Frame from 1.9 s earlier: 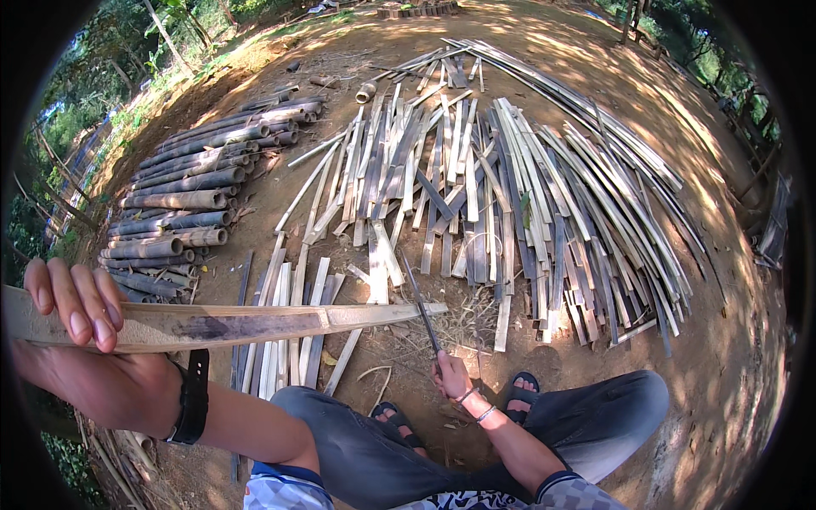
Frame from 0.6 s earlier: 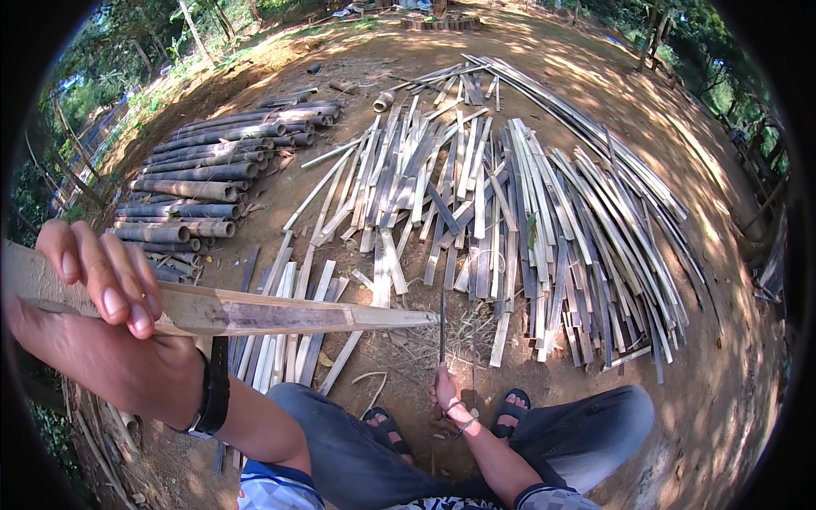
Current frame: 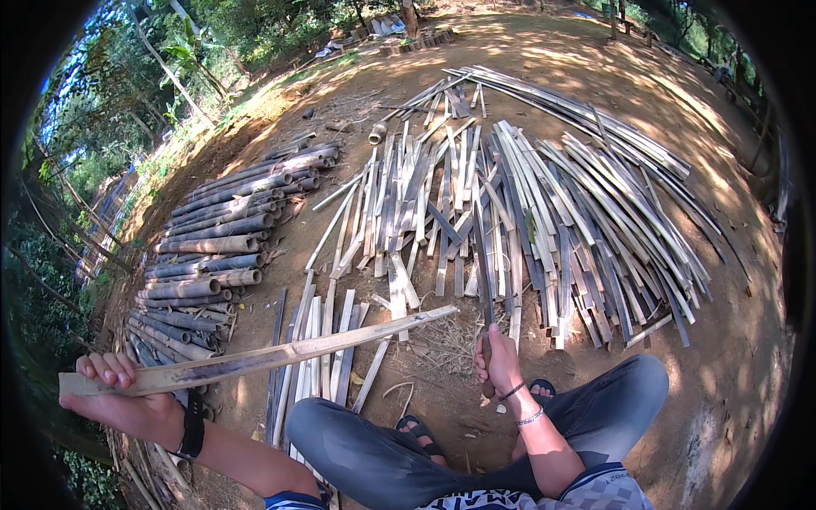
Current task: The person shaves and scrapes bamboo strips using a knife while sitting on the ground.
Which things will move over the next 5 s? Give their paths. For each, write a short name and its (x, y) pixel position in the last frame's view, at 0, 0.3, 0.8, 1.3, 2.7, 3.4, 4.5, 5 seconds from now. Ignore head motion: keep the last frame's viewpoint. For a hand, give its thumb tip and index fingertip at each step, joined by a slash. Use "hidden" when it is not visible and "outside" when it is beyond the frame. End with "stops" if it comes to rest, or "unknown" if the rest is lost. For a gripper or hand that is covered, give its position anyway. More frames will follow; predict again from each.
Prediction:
long machete knife: (486, 296) (503, 270) (540, 289) (560, 294) (661, 306) (663, 296) (663, 300) (632, 302)
bamboo strip with dark patch: (274, 356) (278, 314) (356, 273) (310, 316) (261, 363) stops
pale bamboo strip: hidden hidden hidden hidden hidden hidden (505, 203) (439, 255)
left hand: (63, 394)/(91, 371) (109, 464)/(116, 418) (225, 316)/(254, 296) (199, 419)/(221, 396) (449, 297)/(436, 295) (524, 262)/(515, 259) (519, 230)/(516, 226) (334, 317)/(348, 300)
right hand: (493, 325)/(480, 352) (532, 337)/(515, 371) (576, 328)/(552, 363) (587, 312)/(557, 335) (656, 333)/(650, 340) (664, 334)/(656, 339) (661, 340)/(654, 339) (625, 333)/(619, 339)

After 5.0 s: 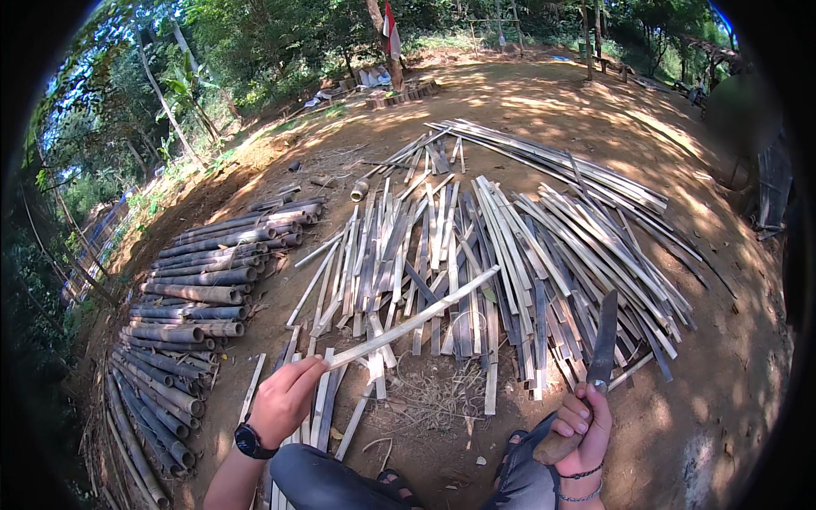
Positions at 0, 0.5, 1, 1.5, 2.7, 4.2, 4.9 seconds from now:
long machete knife: (602, 357) (578, 356) (453, 312) (413, 346) (341, 371) (270, 297) (251, 440)
pale bamboo strip: (411, 324) (354, 430) (271, 410) (202, 468) (217, 458) (198, 426) (232, 424)
left hand: (313, 379)/(325, 364) (240, 463)/(208, 439) (117, 388)/(140, 380) (103, 465)/(128, 453) (108, 485)/(110, 411) (95, 403)/(147, 353) (98, 388)/(96, 308)
right hand: (595, 387)/(589, 394) (569, 384)/(565, 394) (463, 398)/(472, 401) (445, 429)/(456, 423) (364, 479)/(372, 461) (296, 428)/(304, 415) outside

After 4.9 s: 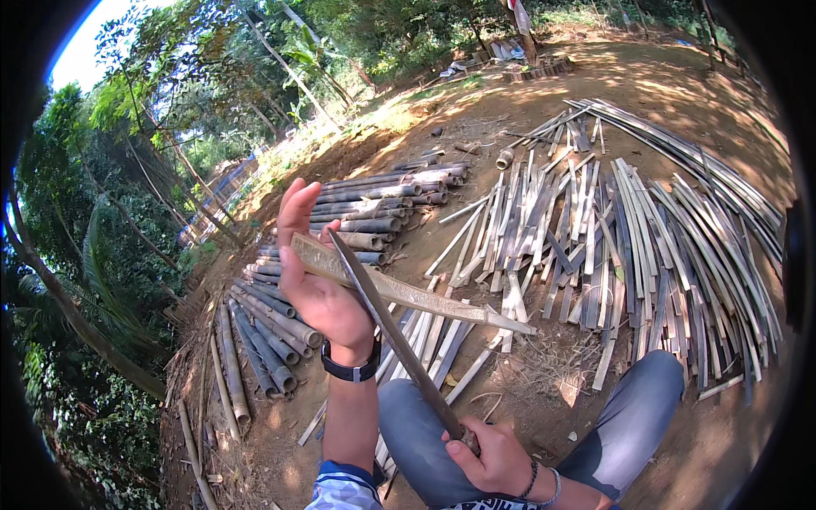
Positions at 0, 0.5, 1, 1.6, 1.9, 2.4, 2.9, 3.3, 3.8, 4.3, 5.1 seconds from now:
long machete knife: (398, 342) (401, 343) (410, 339) (436, 332) (433, 337) (433, 334) (407, 345) (393, 357) (442, 352) (436, 350) (456, 347)
pale bamboo strip: (414, 298) (420, 302) (422, 307) (426, 316) (424, 317) (432, 317) (422, 326) (424, 329) (438, 337) (451, 337) (436, 340)
left hand: (285, 249)/(296, 188) (283, 253)/(282, 181) (278, 270)/(308, 193) (262, 307)/(324, 255) (249, 304)/(307, 249) (250, 300)/(302, 251) (238, 326)/(282, 264) (251, 334)/(245, 251) (247, 359)/(279, 309) (248, 366)/(292, 320) (236, 358)/(282, 328)
right hand: (446, 449)/(457, 433) (448, 459)/(457, 451) (459, 448)/(464, 444) (469, 421)/(478, 427) (462, 418)/(477, 429) (463, 412)/(467, 422) (461, 436)/(471, 442) (461, 458)/(471, 458) (484, 437)/(496, 452) (468, 432)/(478, 444) (477, 413)/(480, 425)

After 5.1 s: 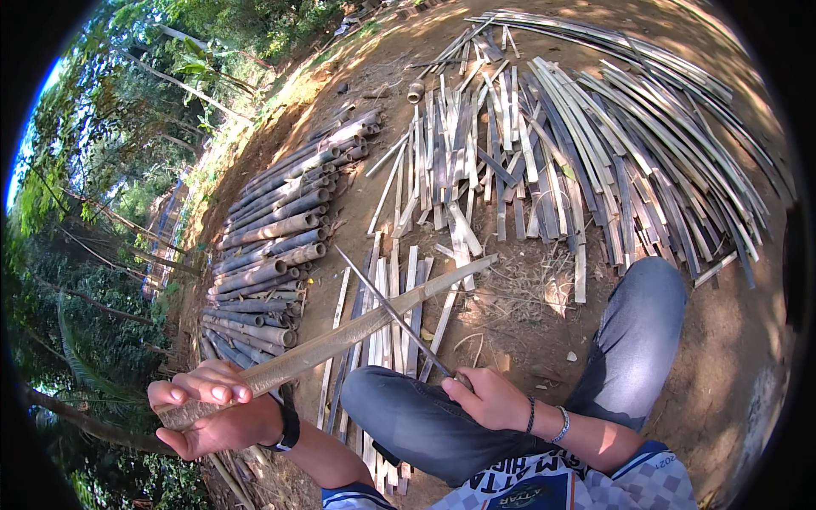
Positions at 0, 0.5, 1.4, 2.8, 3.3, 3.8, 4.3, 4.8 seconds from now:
long machete knife: (396, 317) (429, 293) (476, 231) (481, 244) (439, 245) (412, 306) (420, 315) (457, 290)
pale bamboo strip: (347, 335) (342, 322) (413, 146) (392, 178) (372, 213) (381, 326) (396, 346) (400, 343)
left hand: (158, 434)/(174, 392) (144, 406)/(172, 366) (177, 34)/(268, 13) (117, 114)/(205, 102) (97, 186)/(174, 160) (158, 452)/(194, 415) outside/(220, 468) outside/(221, 466)
right hand: (443, 386)/(456, 392) (468, 342)/(485, 360) (486, 263)/(491, 295) (486, 273)/(492, 301) (462, 298)/(472, 318) (455, 344)/(469, 359) (461, 343)/(481, 362) (473, 325)/(484, 347)

